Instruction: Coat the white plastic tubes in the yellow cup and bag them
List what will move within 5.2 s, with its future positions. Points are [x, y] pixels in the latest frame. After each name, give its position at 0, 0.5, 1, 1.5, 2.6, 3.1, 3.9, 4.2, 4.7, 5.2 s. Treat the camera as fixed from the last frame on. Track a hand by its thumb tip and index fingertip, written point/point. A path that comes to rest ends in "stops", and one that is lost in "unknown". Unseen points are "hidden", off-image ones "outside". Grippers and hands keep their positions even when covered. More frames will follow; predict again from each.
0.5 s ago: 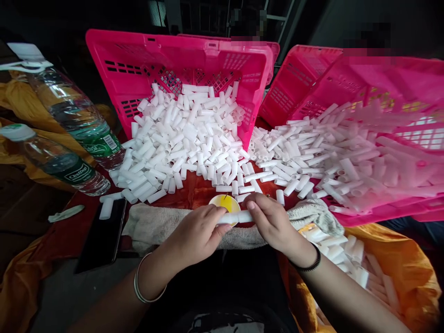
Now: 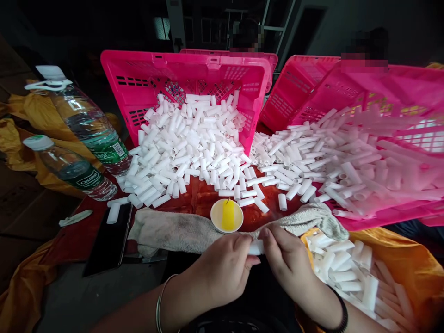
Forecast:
short white plastic cap: hidden [166, 198] [169, 195] [199, 217] [215, 210] [214, 209] [221, 221] [232, 223] [265, 266] hidden
white plastic tube: hidden hidden [266, 183] [235, 206] [234, 219] [243, 209] [251, 220] [248, 221] [275, 266] hidden
left hand: [253, 256]/[255, 255] [171, 200]/[177, 189] [172, 200]/[174, 194] [199, 220]/[202, 214] [226, 234]/[220, 201] [221, 219]/[217, 203] [229, 225]/[230, 224] [231, 228]/[233, 223] [270, 274]/[267, 280] [227, 231]/[217, 189]

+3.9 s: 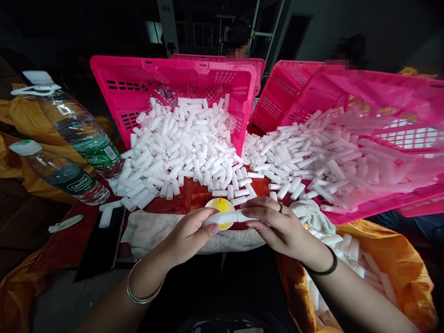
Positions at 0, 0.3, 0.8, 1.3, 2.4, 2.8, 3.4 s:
small paper cup: [220, 213] [220, 213] [220, 213] [222, 214] [237, 238] [235, 233] [237, 229]
yellow sponge: [221, 208] [221, 208] [221, 208] [222, 213] [237, 237] [234, 232] [236, 229]
short white plastic cap: [212, 219] [224, 222] [255, 260] hidden hidden hidden hidden
white plastic tube: [240, 216] [238, 218] [264, 260] hidden hidden hidden hidden
left hand: [220, 223]/[222, 222] [222, 226]/[225, 222] [260, 268]/[258, 274] [221, 230]/[210, 190] [228, 268]/[232, 206] [232, 262]/[230, 204] [235, 252]/[235, 198]
right hand: [251, 224]/[241, 215] [240, 216]/[238, 219] [264, 239]/[267, 260] unknown

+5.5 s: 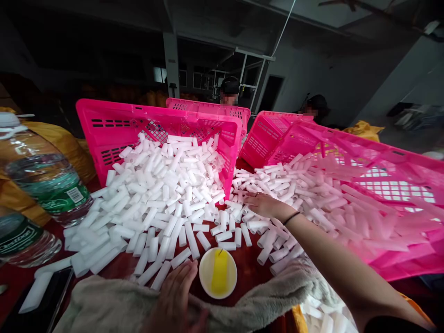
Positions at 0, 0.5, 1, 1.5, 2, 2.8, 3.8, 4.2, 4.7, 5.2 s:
small paper cup: [218, 273] [218, 273] [218, 273] [218, 273] [218, 273] [218, 273] [219, 272] [218, 272] [219, 274] [218, 282]
short white plastic cap: hidden hidden hidden [171, 228] [172, 231] [201, 325] [205, 267] stops
white plastic tube: hidden hidden hidden hidden hidden [265, 253] [227, 270] [224, 279] [227, 283] [236, 267]
grey-white towel: [215, 317] [215, 317] [215, 317] [208, 316] [206, 319] [210, 327] stops
left hand: [202, 302]/[197, 268] [156, 243]/[156, 236] [168, 242]/[165, 237] [171, 240]/[164, 238] [172, 244]/[165, 243] [199, 318]/[206, 319] [215, 300]/[210, 258] [216, 300]/[211, 259] [215, 299]/[211, 258] [206, 269]/[209, 262]

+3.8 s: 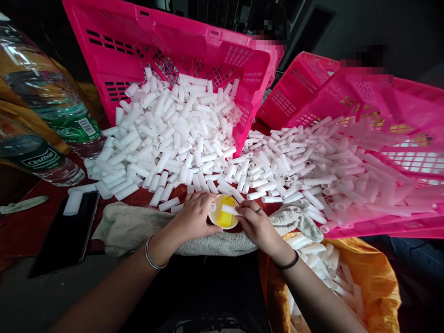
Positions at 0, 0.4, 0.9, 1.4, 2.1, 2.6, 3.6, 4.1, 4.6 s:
short white plastic cap: [213, 207] [213, 206] [213, 207] [215, 202] [250, 287] hidden hidden hidden hidden
white plastic tube: [232, 211] [230, 216] [231, 219] [245, 205] [261, 285] hidden hidden hidden hidden
short white plastic cap: hidden hidden hidden hidden [198, 224] [198, 218] [214, 210] stops
left hand: [219, 230]/[218, 201] [220, 230]/[218, 201] [219, 230]/[219, 201] [216, 205]/[219, 201] [251, 288]/[247, 295] [191, 217]/[197, 213] [220, 231]/[217, 202] stops
right hand: [240, 215]/[234, 212] [239, 221]/[234, 217] [239, 221]/[236, 216] [253, 209]/[250, 203] [261, 261]/[261, 284] [307, 249]/[304, 236] [235, 197]/[232, 200] [239, 198]/[238, 203] [238, 197]/[233, 200]

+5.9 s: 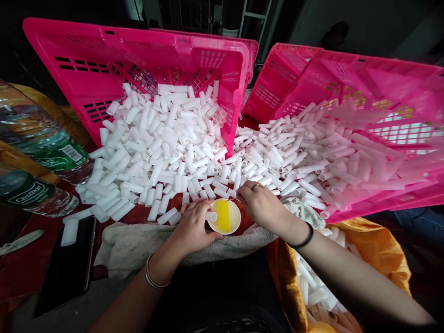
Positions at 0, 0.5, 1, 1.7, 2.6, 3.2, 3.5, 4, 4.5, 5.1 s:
short white plastic cap: [212, 216] [212, 216] [212, 216] [212, 216] [212, 217] [212, 217] [211, 213] [233, 239] [259, 294] hidden
white plastic tube: hidden hidden [253, 169] [227, 209] [232, 212] [233, 212] [243, 213] [247, 236] [265, 278] hidden
short white plastic cap: hidden hidden hidden hidden hidden hidden hidden hidden [180, 226] [186, 214]
left hand: [219, 234]/[215, 205] [217, 236]/[214, 211] [221, 239]/[213, 213] [221, 239]/[214, 212] [221, 237]/[214, 212] [221, 237]/[215, 211] [214, 218]/[213, 209] [230, 240]/[231, 235] [263, 282]/[255, 287] [181, 217]/[187, 210]
right hand: [242, 194]/[241, 197] [232, 172]/[233, 177] [248, 173]/[247, 167] [239, 215]/[228, 205] [238, 213]/[234, 206] [241, 215]/[237, 209] [252, 220]/[248, 215] [248, 224]/[248, 237] [275, 262]/[275, 279] [247, 197]/[252, 197]

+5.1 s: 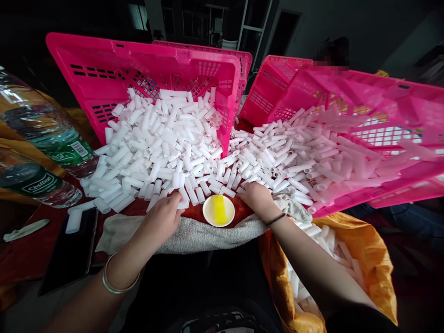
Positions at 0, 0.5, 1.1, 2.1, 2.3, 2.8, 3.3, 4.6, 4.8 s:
short white plastic cap: [182, 204] [205, 205] [205, 203] [210, 201] [214, 209] [226, 231] hidden hidden hidden
white plastic tube: [241, 191] [224, 204] [226, 207] [232, 203] [228, 211] [235, 231] hidden hidden hidden
short white plastic cap: hidden hidden hidden hidden hidden hidden [171, 205] [205, 208] [209, 205]
left hand: [177, 209]/[183, 204] [217, 230]/[211, 204] [216, 230]/[212, 200] [211, 207]/[215, 201] [214, 213]/[217, 210] [235, 237]/[227, 245] [176, 207]/[175, 202] [214, 229]/[207, 208] [220, 232]/[214, 201]
right hand: [240, 193]/[245, 194] [229, 207]/[223, 205] [230, 208]/[228, 207] [236, 204]/[234, 199] [231, 208]/[230, 212] [233, 212]/[239, 230] [298, 206]/[298, 211] [230, 214]/[223, 212] [232, 210]/[228, 203]

